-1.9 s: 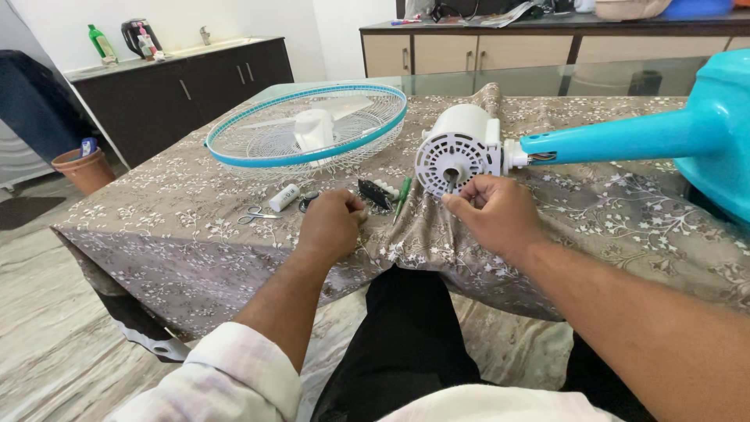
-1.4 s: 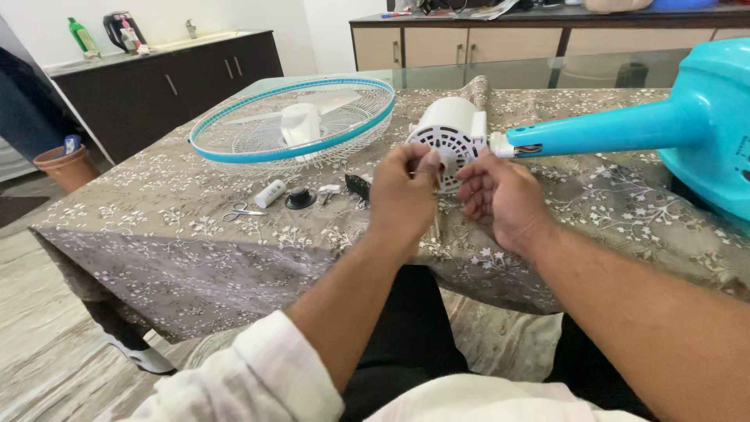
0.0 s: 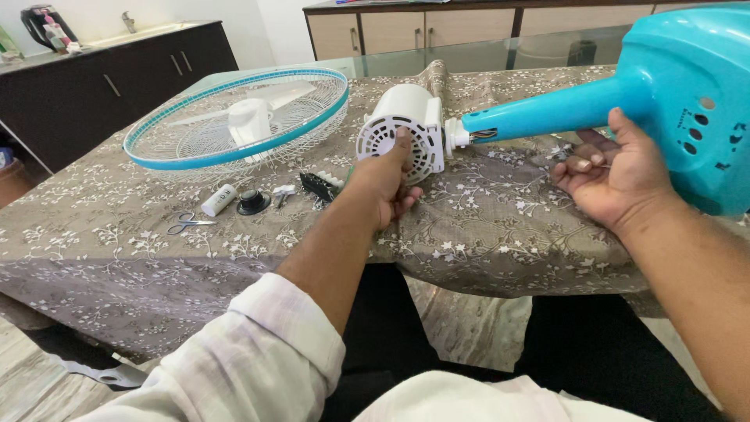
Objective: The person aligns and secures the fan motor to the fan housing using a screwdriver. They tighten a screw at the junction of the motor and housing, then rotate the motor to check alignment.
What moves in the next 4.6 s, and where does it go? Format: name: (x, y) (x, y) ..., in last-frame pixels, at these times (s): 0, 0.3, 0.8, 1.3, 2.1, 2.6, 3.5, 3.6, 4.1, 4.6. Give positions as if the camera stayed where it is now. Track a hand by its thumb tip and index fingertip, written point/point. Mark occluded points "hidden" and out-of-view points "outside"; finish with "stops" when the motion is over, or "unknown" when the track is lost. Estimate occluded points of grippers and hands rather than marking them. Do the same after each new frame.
white fan motor: (402, 129) (404, 132) (402, 150) (421, 176) (420, 175) (414, 176) (416, 175) (417, 174) (423, 172) (415, 176)
left hand: (405, 133)/(410, 168) (412, 144)/(412, 179) (425, 171)/(423, 202) (460, 135)/(419, 135) (465, 167)/(458, 146) (464, 170)/(454, 138) (466, 170)/(457, 140) (467, 170)/(459, 140) (467, 170)/(461, 146) (479, 168)/(477, 121)
right hand: (617, 108)/(582, 130) (616, 105)/(581, 128) (605, 108)/(587, 135) (579, 121)/(586, 136) (574, 120)/(575, 129) (553, 122)/(551, 139) (513, 127)/(516, 156) (518, 126)/(517, 158) (571, 111)/(542, 153) (530, 167)/(521, 161)

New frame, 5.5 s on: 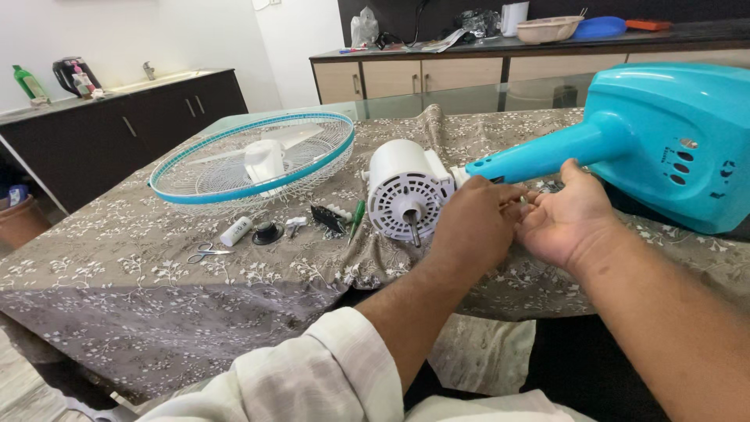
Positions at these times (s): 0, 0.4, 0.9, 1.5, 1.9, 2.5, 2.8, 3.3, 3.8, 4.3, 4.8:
long metal screw: (523, 203) (477, 135) (475, 154) stops
left hand: (521, 203)/(523, 192) (478, 124)/(471, 119) (477, 155)/(471, 146) (474, 156)/(472, 151) (474, 155)/(473, 149) (473, 157)/(469, 149) (468, 156)/(467, 149) (468, 157)/(471, 151) (468, 157)/(470, 151) (476, 157)/(483, 148) (475, 157)/(475, 148)
right hand: (570, 156)/(512, 178) (522, 203)/(513, 195) (533, 181)/(537, 189) (546, 142)/(547, 168) (549, 156)/(544, 179) (501, 158)/(486, 178) (511, 166)/(483, 183) (527, 155)/(480, 185) (505, 159)/(473, 186) (501, 162)/(474, 186) (501, 165)/(477, 187)

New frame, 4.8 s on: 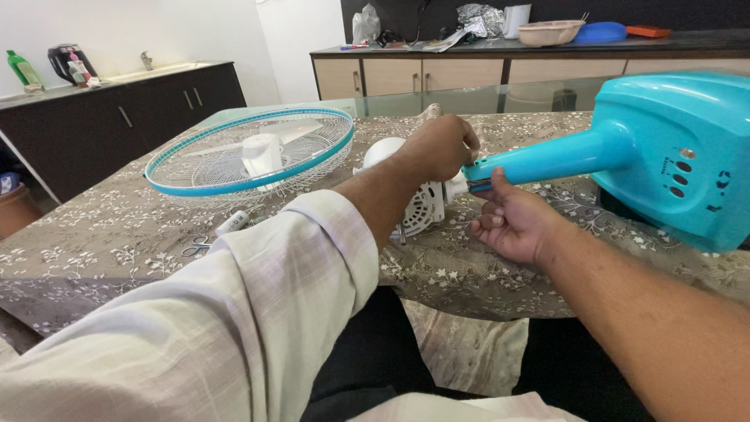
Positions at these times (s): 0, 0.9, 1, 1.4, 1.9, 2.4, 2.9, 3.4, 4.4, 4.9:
long metal screw: (475, 157) (471, 157) (472, 158) (473, 160) (474, 158) (474, 162) (473, 161) (472, 159) (514, 149) (524, 157)
left hand: (474, 159)/(473, 151) (465, 158)/(472, 151) (466, 160)/(473, 151) (466, 158)/(474, 154) (469, 156)/(471, 153) (474, 159)/(449, 156) (469, 157)/(461, 157) (467, 156)/(471, 156) (513, 155)/(505, 156) (500, 187)/(504, 194)
right hand: (499, 168)/(474, 190) (515, 159)/(488, 182) (514, 161)/(486, 182) (506, 162)/(480, 189) (507, 161)/(476, 189) (513, 163)/(484, 189) (512, 164)/(496, 185) (501, 168)/(485, 187) (503, 170)/(518, 154) (526, 192)/(540, 190)

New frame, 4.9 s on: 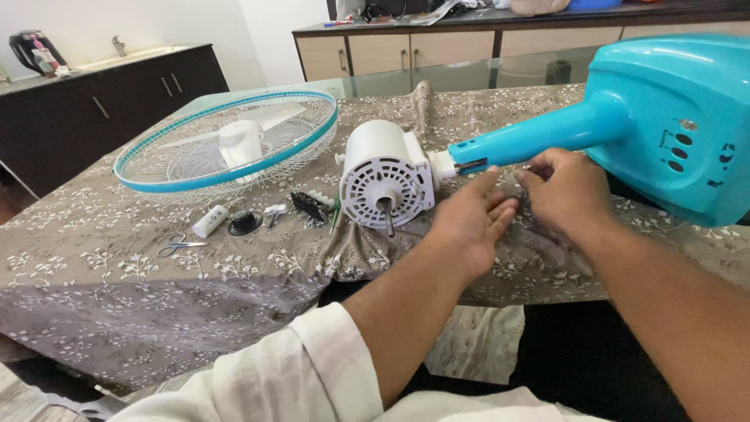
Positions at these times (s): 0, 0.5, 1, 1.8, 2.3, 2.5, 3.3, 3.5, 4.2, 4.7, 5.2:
white fan motor: (386, 175) (387, 165) (388, 153) (389, 155) (388, 157) (390, 159) (386, 161) (386, 161) (401, 183) stops
turquoise fan base housing: (628, 122) (628, 122) (602, 110) (566, 105) (557, 103) (553, 109) (552, 85) stops
long metal screw: (516, 139) (526, 146) (483, 110) (480, 120) (498, 110) (491, 122) (493, 112) (521, 107) (525, 102) (512, 103) (508, 106)
left hand: (491, 172)/(496, 179) (443, 150)/(465, 157) (440, 151)/(475, 158) (447, 153)/(469, 150) (445, 152)/(467, 151) (446, 154)/(469, 152) (507, 148)/(510, 168) (471, 126)/(459, 91) (442, 175)/(423, 165) (447, 178)/(436, 157) (443, 175)/(453, 134)
right hand: (518, 176)/(533, 173) (513, 151)/(532, 136) (484, 100)/(496, 94) (484, 114)/(496, 109) (517, 113)/(517, 108) (512, 121)/(512, 118) (515, 112)/(516, 108) (543, 107)/(543, 104) (551, 103)/(550, 100) (535, 103)/(535, 98) (532, 105)/(531, 103)

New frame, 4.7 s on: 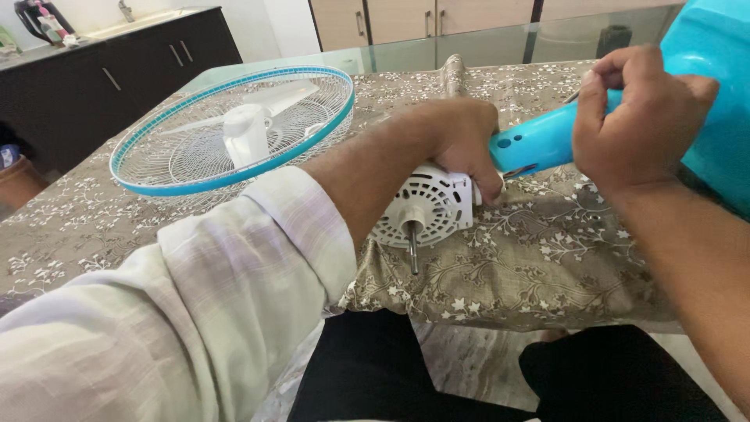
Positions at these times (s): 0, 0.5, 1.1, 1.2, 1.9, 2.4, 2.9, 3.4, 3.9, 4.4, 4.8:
white fan motor: (427, 203) (423, 202) (422, 206) (422, 205) (424, 205) (422, 209) (421, 215) (422, 216) (428, 228) (397, 246) (397, 246)
turquoise fan base housing: (715, 113) (715, 113) (715, 113) (715, 113) (706, 110) (732, 115) outside outside stops
long metal screw: (574, 97) (569, 101) (509, 134) (509, 141) (500, 151) stops
left hand: (484, 201)/(469, 169) (479, 198)/(492, 138) (480, 202)/(489, 140) (479, 202)/(490, 142) (480, 200)/(491, 145) (477, 198)/(500, 147) (478, 201)/(505, 155) (476, 199)/(481, 160) (496, 201)/(471, 165) (569, 197)/(574, 197) (556, 217)/(568, 216)
right hand: (608, 99)/(609, 92) (603, 102)/(603, 99) (523, 129)/(534, 122) (510, 134)/(523, 131) (538, 142)/(549, 127) (635, 107)/(609, 120) (638, 119)/(606, 135) (583, 231)/(592, 224) (612, 234)/(605, 221) (590, 189)/(584, 193) (564, 220)/(555, 220)

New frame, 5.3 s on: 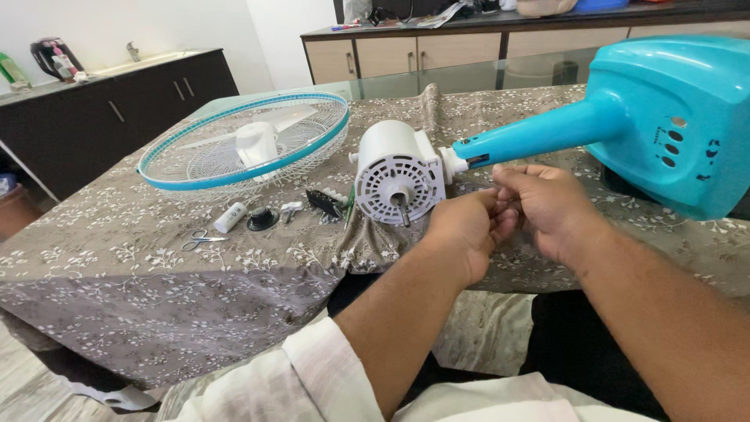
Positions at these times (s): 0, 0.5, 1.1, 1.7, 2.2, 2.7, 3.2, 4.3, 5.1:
green screwdriver: (350, 205) (350, 205) (350, 205) (343, 196) (362, 114) (588, 132) (601, 174) (605, 160) (491, 84)
left hand: (492, 194)/(502, 193) (425, 187)/(423, 205) (351, 227)/(338, 232) (343, 218)/(322, 230) (360, 162)/(367, 174) (497, 185)/(500, 202) (502, 200)/(513, 198) (490, 184)/(479, 166) (487, 180)/(478, 165)
right hand: (499, 168)/(502, 180) (486, 192)/(488, 200) (491, 193)/(491, 199) (491, 193)/(491, 201) (494, 185)/(490, 198) (553, 139)/(543, 152) (579, 166)/(581, 166) (571, 155)/(572, 160) (468, 107)/(479, 95)

